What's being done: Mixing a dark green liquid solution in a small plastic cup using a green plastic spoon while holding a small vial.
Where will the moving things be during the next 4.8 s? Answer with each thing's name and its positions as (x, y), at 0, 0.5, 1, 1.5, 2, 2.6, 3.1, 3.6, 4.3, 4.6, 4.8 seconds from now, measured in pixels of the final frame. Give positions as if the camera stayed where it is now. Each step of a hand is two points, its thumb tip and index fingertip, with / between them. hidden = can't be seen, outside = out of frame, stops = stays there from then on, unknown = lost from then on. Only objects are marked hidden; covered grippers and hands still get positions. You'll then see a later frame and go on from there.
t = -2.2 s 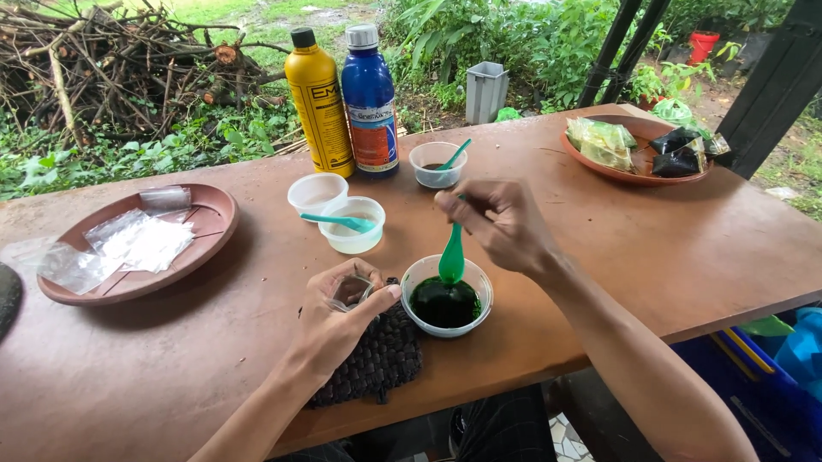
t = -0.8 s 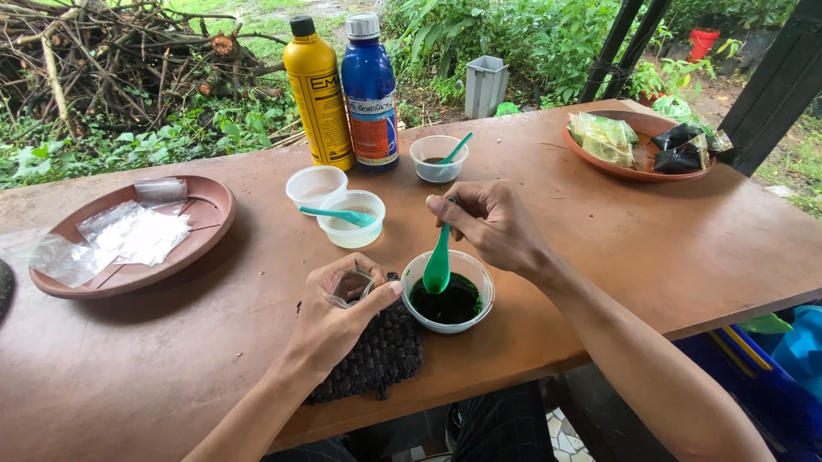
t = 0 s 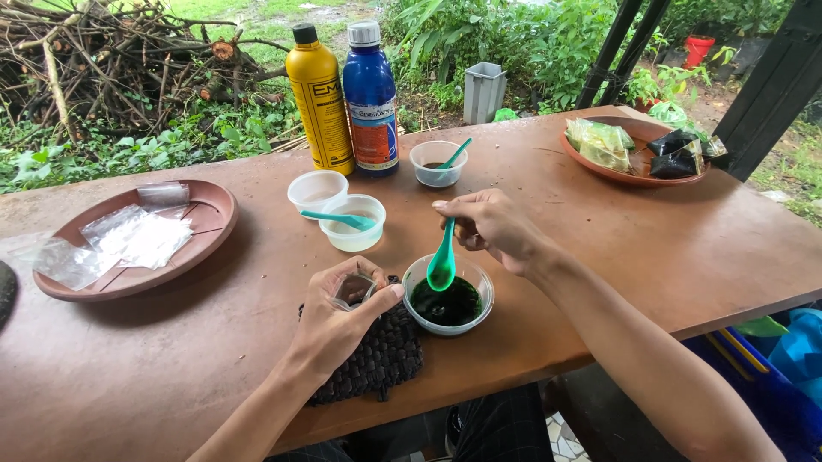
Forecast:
green plastic spoon: (444, 254) (444, 242) (389, 238) (356, 268) (403, 216) (441, 236) (436, 259) (437, 251) (432, 267) (433, 267) (436, 258)
right hand: (441, 207)/(440, 228) (444, 197)/(444, 215) (396, 180)/(398, 203) (350, 238)/(358, 245) (413, 154)/(412, 183) (436, 172)/(442, 202) (419, 212)/(427, 232) (430, 198)/(432, 219) (415, 218)/(423, 240) (416, 217)/(426, 239) (425, 208)/(430, 230)

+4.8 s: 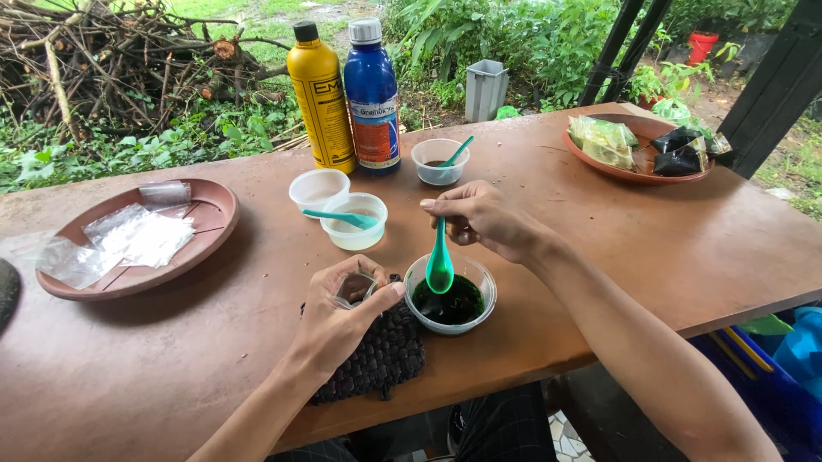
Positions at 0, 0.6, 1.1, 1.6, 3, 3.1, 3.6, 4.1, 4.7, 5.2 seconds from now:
green plastic spoon: (439, 255) (425, 229) (369, 251) (421, 210) (452, 249) (455, 262) (450, 241) (445, 249) (448, 238) (442, 248)
right hand: (428, 205)/(433, 227) (423, 178)/(429, 198) (367, 195)/(370, 215) (436, 142)/(431, 170) (443, 197)/(446, 217) (439, 212)/(445, 230) (446, 193)/(449, 211) (440, 206)/(442, 223) (449, 187)/(450, 207) (439, 202)/(441, 217)

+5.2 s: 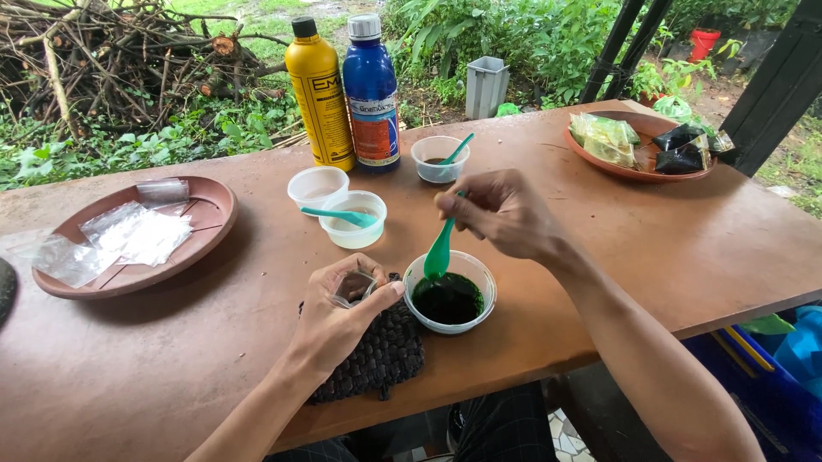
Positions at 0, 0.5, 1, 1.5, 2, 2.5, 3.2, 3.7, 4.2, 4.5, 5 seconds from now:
green plastic spoon: (441, 248) (447, 255) (445, 262) (451, 247) (451, 242) (412, 228) (373, 251) (442, 225) (439, 245) stops
right hand: (438, 201)/(440, 216) (437, 200)/(443, 221) (431, 213)/(437, 235) (445, 197)/(447, 218) (447, 195)/(448, 212) (420, 176)/(420, 195) (382, 198)/(378, 214) (446, 158)/(450, 185) (435, 182)/(436, 208) (433, 185)/(434, 213) (432, 184)/(434, 214)

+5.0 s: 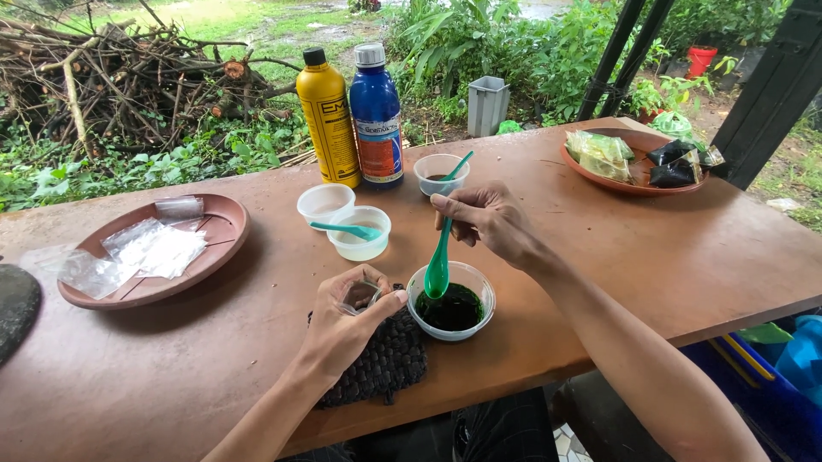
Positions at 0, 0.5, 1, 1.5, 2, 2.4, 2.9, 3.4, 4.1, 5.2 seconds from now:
green plastic spoon: (438, 261) (437, 261) (438, 262) (439, 258) (440, 256) (440, 256) (434, 267) (455, 266) (444, 265) (446, 260)
right hand: (433, 199)/(435, 227) (434, 202)/(437, 230) (435, 200)/(437, 227) (436, 198)/(436, 225) (438, 197)/(437, 222) (437, 198)/(437, 224) (427, 217)/(430, 239) (436, 216)/(442, 238) stops

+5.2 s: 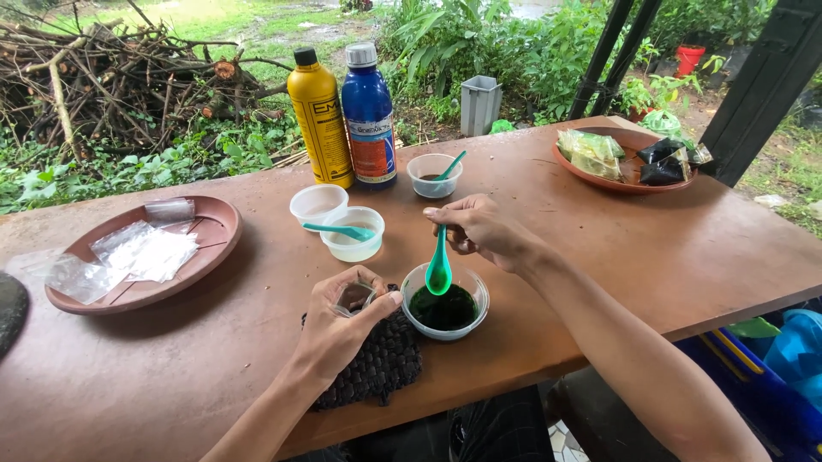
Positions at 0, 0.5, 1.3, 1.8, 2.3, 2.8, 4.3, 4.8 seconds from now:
green plastic spoon: (439, 259) (442, 241) (431, 207) (414, 215) (382, 232) (407, 215) (438, 259) (426, 238)
small clear plastic pouch: (352, 299) (352, 299) (340, 271) (347, 276) (356, 279) (355, 283) stops
left hand: (400, 295)/(382, 306) (398, 295)/(384, 304) (389, 269)/(375, 273) (397, 275)/(383, 277) (402, 279)/(388, 287) (398, 280)/(389, 286) (401, 288)/(388, 293) (401, 287)/(387, 292)
right hand: (426, 211)/(437, 236) (436, 196)/(439, 218) (426, 159)/(434, 180) (416, 168)/(414, 187) (399, 174)/(402, 208) (432, 153)/(424, 184) (414, 214)/(424, 233) (415, 193)/(422, 211)

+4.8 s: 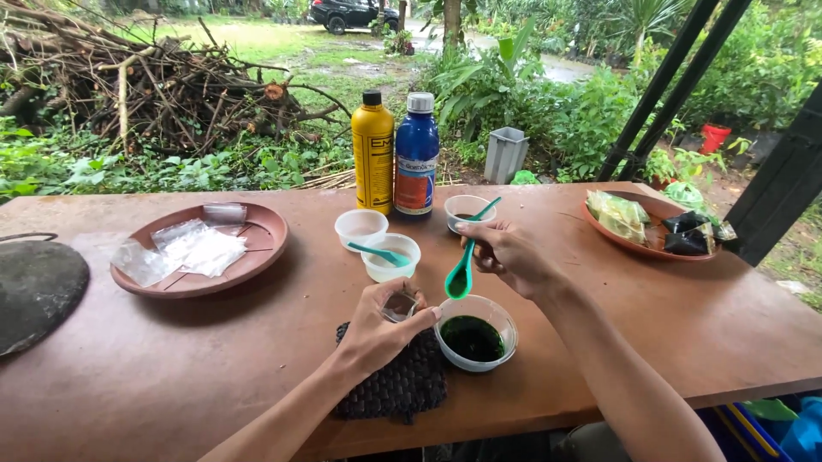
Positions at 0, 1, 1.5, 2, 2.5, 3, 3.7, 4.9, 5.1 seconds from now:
green plastic spoon: (462, 269) (441, 257) (470, 289) (455, 295) (469, 291) (462, 296) (461, 299) (470, 274) (470, 274)
right hand: (458, 227)/(463, 245) (469, 204)/(461, 228) (457, 240)/(462, 261) (457, 251)/(457, 266) (456, 238)/(460, 260) (451, 244)/(453, 268) (444, 254)/(449, 277) (461, 231)/(462, 249) (462, 229)/(464, 248)

